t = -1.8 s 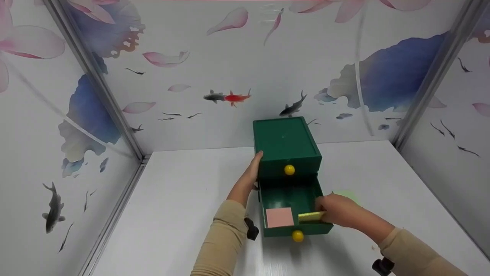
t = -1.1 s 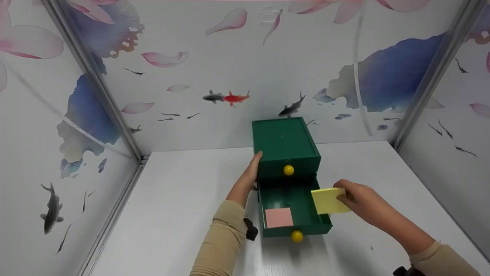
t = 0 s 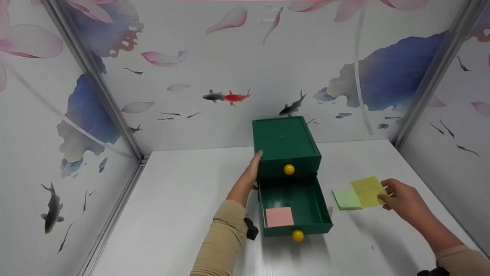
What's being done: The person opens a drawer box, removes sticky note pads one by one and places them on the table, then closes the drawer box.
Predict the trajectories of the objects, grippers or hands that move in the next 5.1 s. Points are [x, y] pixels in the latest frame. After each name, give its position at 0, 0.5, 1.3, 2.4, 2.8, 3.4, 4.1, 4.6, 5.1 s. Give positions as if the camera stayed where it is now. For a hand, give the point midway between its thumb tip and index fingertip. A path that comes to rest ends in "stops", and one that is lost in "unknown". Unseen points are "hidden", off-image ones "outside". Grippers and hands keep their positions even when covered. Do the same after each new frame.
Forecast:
right hand: [380, 193] [389, 190] [388, 196] [389, 201] unknown

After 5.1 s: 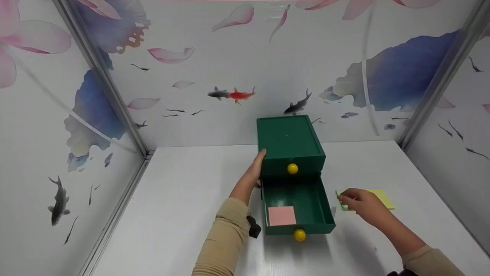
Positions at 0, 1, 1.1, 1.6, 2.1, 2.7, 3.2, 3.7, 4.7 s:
pink sticky note pad: [282, 215] [282, 215] [282, 215] [282, 215] [281, 215] [282, 215] [286, 212] [304, 206] [351, 194]
right hand: [339, 198] [298, 202] [296, 202] [290, 202] [287, 202] [292, 212] [297, 211] [313, 198] [364, 191]

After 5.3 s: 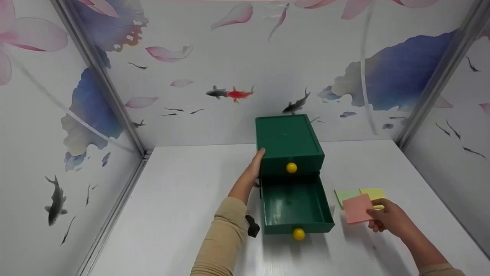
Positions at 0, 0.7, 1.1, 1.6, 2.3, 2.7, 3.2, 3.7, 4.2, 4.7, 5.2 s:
pink sticky note pad: [358, 209] [359, 219] stops
right hand: [370, 208] [373, 220] [373, 223] [374, 226] [374, 226] [375, 226] [375, 226] [377, 224] [363, 221] [348, 222] [337, 228]

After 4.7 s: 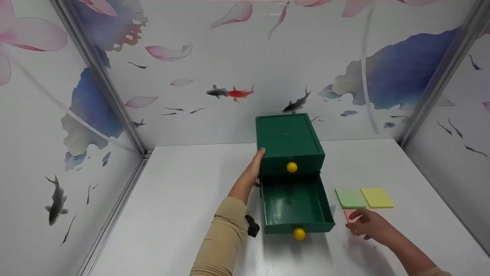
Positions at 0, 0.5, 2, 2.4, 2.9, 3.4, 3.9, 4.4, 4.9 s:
green drawer with yellow knob: [296, 205] [296, 205] [293, 197] [292, 192] [291, 188] [290, 185] [290, 182] stops
right hand: [349, 222] [337, 227] [330, 207] [329, 200] [322, 194] [320, 189] [318, 184] [316, 183] [310, 182]

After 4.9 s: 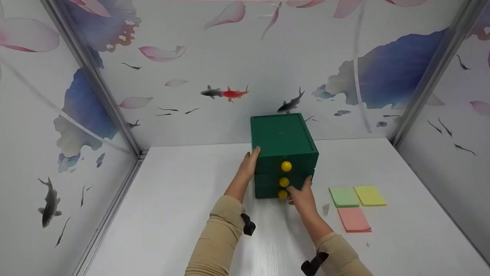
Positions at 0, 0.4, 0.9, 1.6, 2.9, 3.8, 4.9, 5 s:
green drawer with yellow knob: [283, 193] [283, 193] [282, 192] [281, 191] [283, 194] [284, 199] [286, 209] [286, 212]
left hand: [258, 149] [271, 145] [277, 153] [268, 150] stops
right hand: [303, 181] [295, 184] [288, 194] [285, 200] [288, 207] [290, 215] [290, 235] [290, 239]

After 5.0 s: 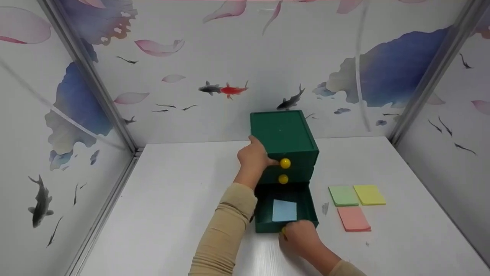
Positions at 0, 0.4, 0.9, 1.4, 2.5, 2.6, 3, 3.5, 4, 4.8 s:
blue sticky note pad: [285, 211] [285, 211] [285, 211] [285, 211] [282, 220] [282, 220] [282, 219] [283, 220] [288, 219] [320, 208]
right hand: [290, 238] [292, 244] [296, 246] [289, 219] [292, 206] [292, 206] [291, 210] [296, 218] [299, 218] [330, 206]

